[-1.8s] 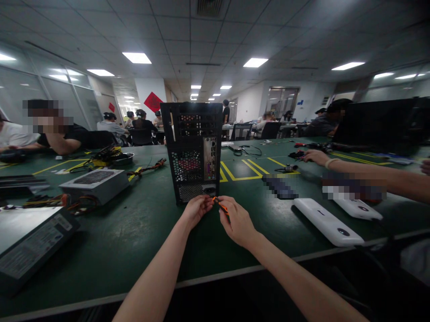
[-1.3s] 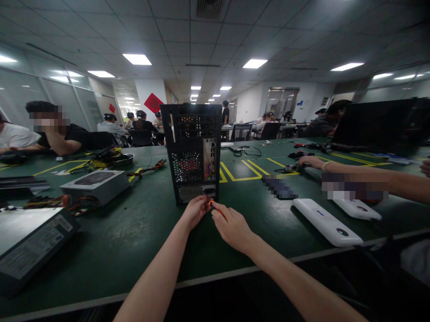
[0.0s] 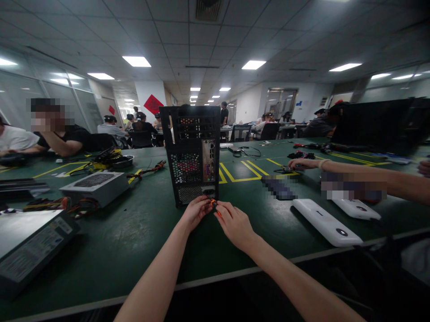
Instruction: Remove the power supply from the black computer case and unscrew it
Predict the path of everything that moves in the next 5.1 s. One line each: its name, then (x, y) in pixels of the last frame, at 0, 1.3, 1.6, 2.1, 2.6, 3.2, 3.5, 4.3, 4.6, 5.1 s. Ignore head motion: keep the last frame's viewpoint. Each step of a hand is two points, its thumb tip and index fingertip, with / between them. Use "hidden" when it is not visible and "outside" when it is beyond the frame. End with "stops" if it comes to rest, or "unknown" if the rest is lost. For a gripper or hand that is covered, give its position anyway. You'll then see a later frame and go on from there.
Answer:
orange and black screwdriver: (216, 207) (216, 205) (226, 205) (225, 203) (224, 204) (222, 209) (223, 207) stops
right hand: (218, 216)/(215, 209) (218, 215)/(215, 210) (229, 213)/(224, 211) (229, 212)/(224, 210) (227, 216)/(222, 214) (223, 222)/(221, 222) (225, 219)/(222, 218) (229, 211)/(226, 206) (228, 211)/(224, 206) (226, 217)/(220, 211)

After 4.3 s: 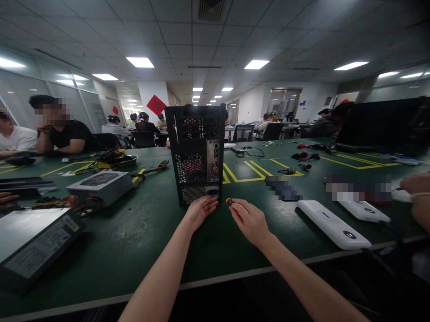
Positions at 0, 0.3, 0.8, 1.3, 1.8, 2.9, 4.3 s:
right hand: (233, 211)/(230, 206) (232, 211)/(228, 206) (230, 217)/(224, 211) (229, 214)/(226, 207) (228, 218)/(222, 211) (233, 212)/(233, 206) (232, 215)/(229, 208)

